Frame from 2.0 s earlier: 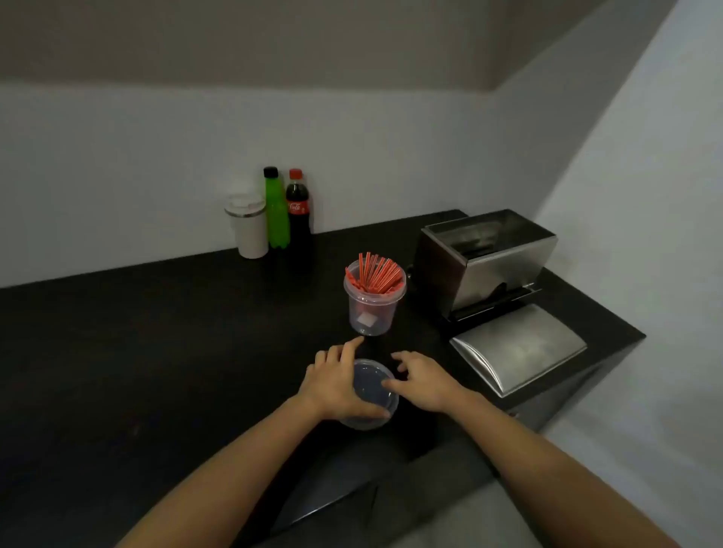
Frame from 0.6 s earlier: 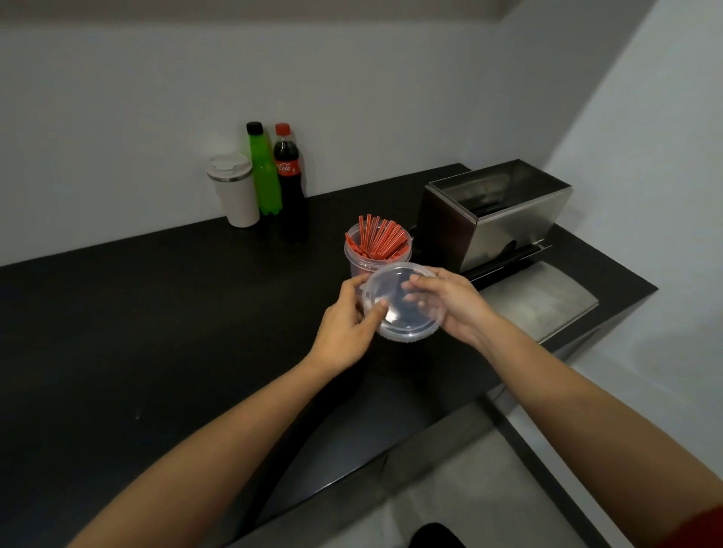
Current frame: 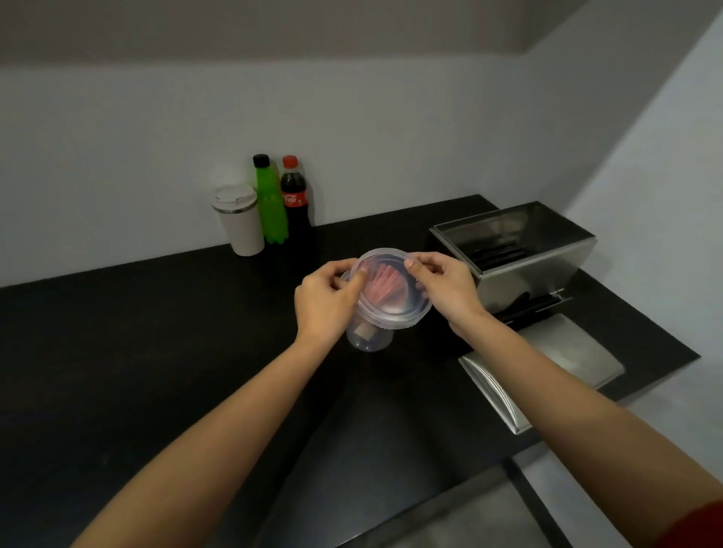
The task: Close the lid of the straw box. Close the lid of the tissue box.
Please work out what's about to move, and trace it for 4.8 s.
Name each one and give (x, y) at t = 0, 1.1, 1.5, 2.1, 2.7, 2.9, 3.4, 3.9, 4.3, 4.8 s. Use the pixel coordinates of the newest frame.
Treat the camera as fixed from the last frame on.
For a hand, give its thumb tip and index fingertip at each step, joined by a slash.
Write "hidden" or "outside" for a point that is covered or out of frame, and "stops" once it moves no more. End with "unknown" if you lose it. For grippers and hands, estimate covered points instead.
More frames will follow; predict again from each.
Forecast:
round clear plastic lid: (391, 288) (373, 282) (373, 283) (372, 287) (373, 288) (373, 288) (373, 287) (383, 288) stops
left hand: (362, 268)/(356, 257) (346, 264)/(339, 265) (347, 268)/(340, 266) (347, 273)/(341, 271) (341, 271)/(343, 282) (343, 273)/(342, 274) (350, 269)/(331, 253) (398, 281)/(385, 252) (478, 328)/(465, 294) (517, 382)/(487, 342)
right hand: (408, 259)/(405, 253) (387, 262)/(385, 254) (389, 263)/(387, 256) (390, 264)/(388, 259) (392, 261)/(385, 253) (391, 262)/(384, 256) (389, 260)/(394, 249) (417, 271)/(420, 254) (504, 305)/(500, 291) (550, 350)/(549, 335)

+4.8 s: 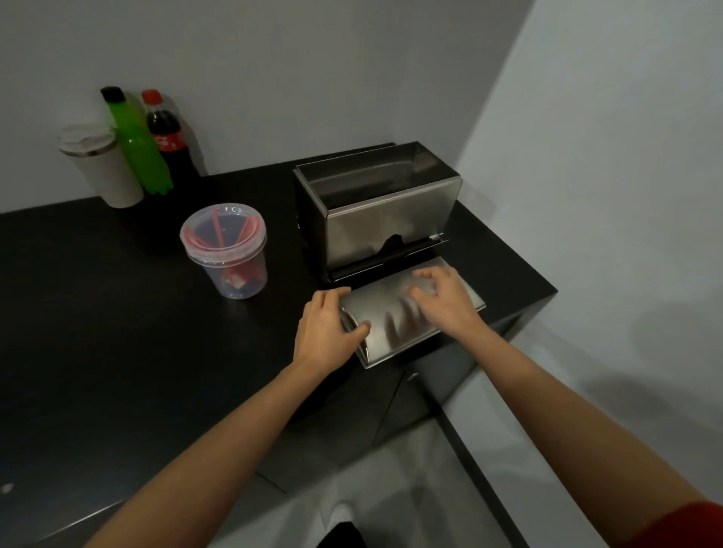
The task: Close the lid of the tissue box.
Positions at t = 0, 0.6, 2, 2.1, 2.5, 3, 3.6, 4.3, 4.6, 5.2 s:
curved stainless steel lid: (407, 311) (407, 311) (419, 308) (420, 308) (422, 309) (423, 298) (431, 229) (386, 165) (380, 169) (380, 174)
left hand: (368, 321)/(347, 283) (365, 313)/(349, 285) (366, 313)/(360, 295) (365, 312)/(360, 295) (370, 309)/(359, 291) (378, 303)/(355, 279) (401, 275)/(357, 195) (365, 197)/(308, 144) (357, 201)/(305, 148) (362, 199)/(311, 153)
right hand: (405, 288)/(411, 275) (441, 288)/(459, 270) (464, 279)/(465, 284) (457, 277)/(459, 286) (459, 289)/(456, 282) (469, 271)/(463, 260) (483, 197)/(480, 184) (420, 142)/(432, 137) (415, 141)/(428, 135) (416, 148)/(429, 144)

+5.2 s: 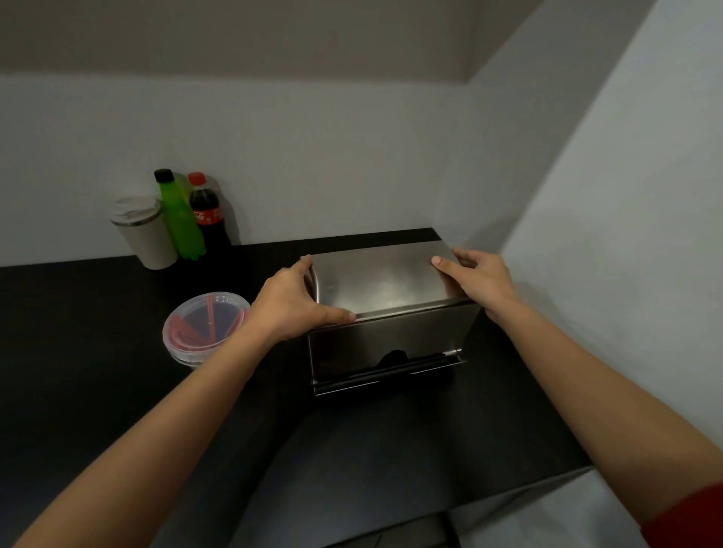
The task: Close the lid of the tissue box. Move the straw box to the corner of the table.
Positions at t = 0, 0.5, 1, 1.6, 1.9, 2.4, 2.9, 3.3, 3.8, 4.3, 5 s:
round clear plastic lid: (206, 323) (206, 323) (206, 323) (206, 323) (206, 323) (206, 323) (205, 323) (207, 314) (219, 279) (233, 248) (243, 226)
clear plastic tub of red straws: (203, 354) (203, 354) (203, 354) (203, 354) (203, 354) (203, 354) (199, 364) (204, 353) (218, 314) (231, 276) (240, 252)
left hand: (353, 314)/(314, 254) (352, 317)/(308, 258) (355, 320)/(316, 258) (335, 306)/(299, 257) (289, 326)/(258, 284) (210, 331)/(179, 289) (205, 380)/(174, 308) (214, 362)/(190, 306) (228, 320)/(202, 280) (239, 281)/(223, 254) (251, 267)/(237, 246)
right hand: (432, 258)/(452, 250) (430, 260)/(452, 250) (426, 262)/(442, 247) (418, 277)/(430, 258) (384, 301)/(395, 277) (263, 298)/(277, 269) (196, 348)/(236, 298) (191, 340)/(234, 287) (205, 297)/(252, 267) (219, 260)/(257, 247) (235, 237)/(252, 236)

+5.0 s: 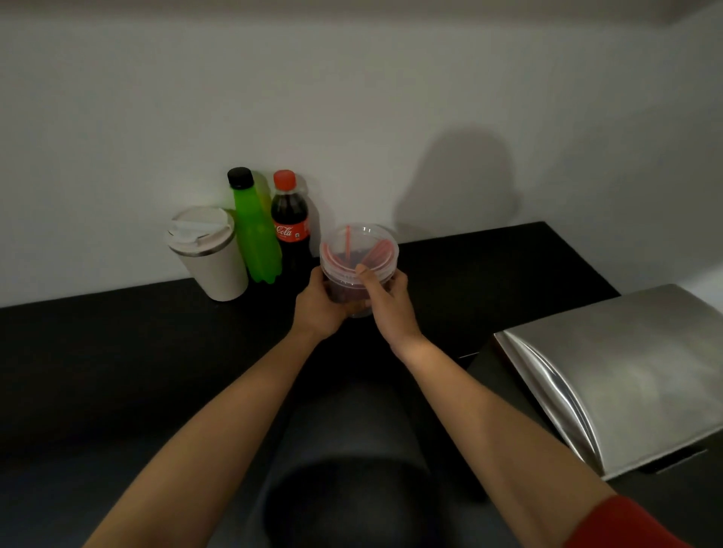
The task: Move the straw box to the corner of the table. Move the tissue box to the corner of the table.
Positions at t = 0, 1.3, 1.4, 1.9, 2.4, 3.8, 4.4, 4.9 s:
round clear plastic lid: (358, 250) (371, 220) stops
clear plastic tub of red straws: (357, 286) (368, 253) (368, 253) (368, 253) (369, 254) stops
curved stainless steel lid: (627, 373) (627, 373) (627, 373) (627, 373) (627, 373) (627, 373) (627, 373) (634, 356)
stainless steel dispenser box: (554, 435) (554, 435) (554, 435) (554, 435) (554, 435) (554, 435) (667, 457) (636, 437)
left hand: (368, 304)/(336, 269) (375, 269)/(347, 243) (376, 270)/(346, 242) (379, 268)/(346, 243) (378, 277)/(344, 248) (629, 464)/(545, 350) outside/(574, 411) (625, 541)/(575, 425)
right hand: (357, 270)/(371, 263) (371, 234)/(391, 239) (371, 235)/(391, 240) (373, 230)/(382, 244) (382, 235)/(403, 256) (599, 324)/(591, 291) outside (700, 436)/outside

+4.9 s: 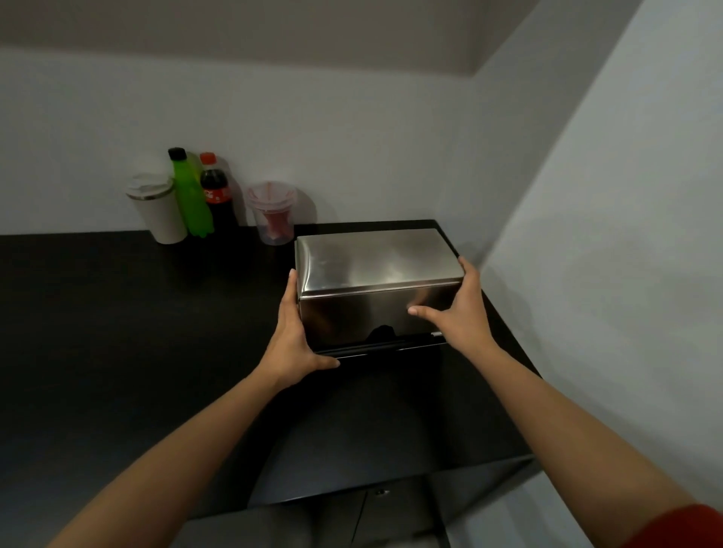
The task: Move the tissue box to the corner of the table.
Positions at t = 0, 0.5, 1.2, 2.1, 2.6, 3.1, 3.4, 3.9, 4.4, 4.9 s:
curved stainless steel lid: (380, 260) (379, 253) (373, 228) (373, 227) (370, 216) (366, 203) (364, 197) (361, 190) stops
stainless steel dispenser box: (378, 313) (378, 306) (373, 282) (376, 280) (372, 267) (369, 254) (367, 246) (364, 237) (363, 231) (363, 229)
left hand: (344, 362)/(294, 267) (345, 349)/(295, 260) (340, 311)/(298, 235) (339, 307)/(305, 256) (336, 289)/(305, 241) (335, 272)/(305, 229) (334, 262)/(308, 222) (332, 254)/(307, 215) stops
right hand: (407, 307)/(456, 253) (407, 299)/(452, 247) (395, 268)/(444, 220) (399, 304)/(426, 269) (394, 288)/(420, 255) (389, 271)/(416, 240) (386, 263)/(414, 234) (382, 254)/(410, 225) stops

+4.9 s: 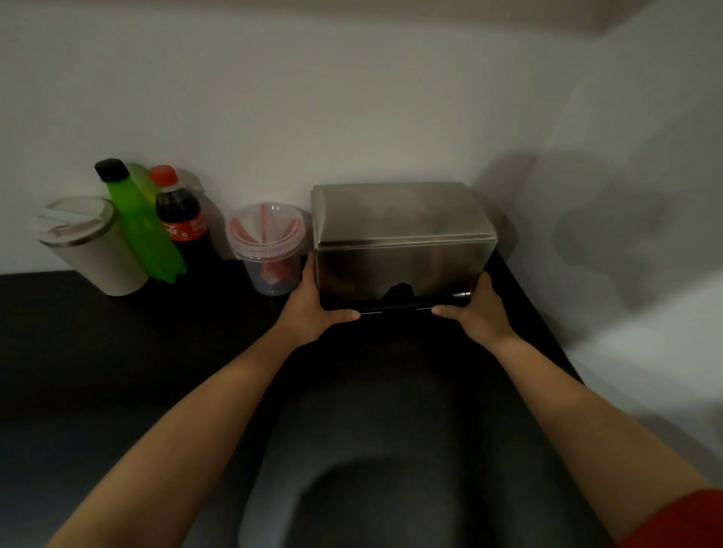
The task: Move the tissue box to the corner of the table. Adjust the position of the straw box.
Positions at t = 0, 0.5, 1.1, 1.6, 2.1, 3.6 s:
left hand: (359, 314)/(320, 250) (359, 315)/(320, 250) (354, 312)/(321, 254) (341, 318)/(311, 273) (302, 333)/(272, 299) (251, 241)/(237, 235)
right hand: (432, 308)/(465, 268) (433, 308)/(465, 269) (429, 306)/(464, 269) (420, 324)/(460, 289) (353, 348)/(371, 310) (237, 276)/(282, 239)

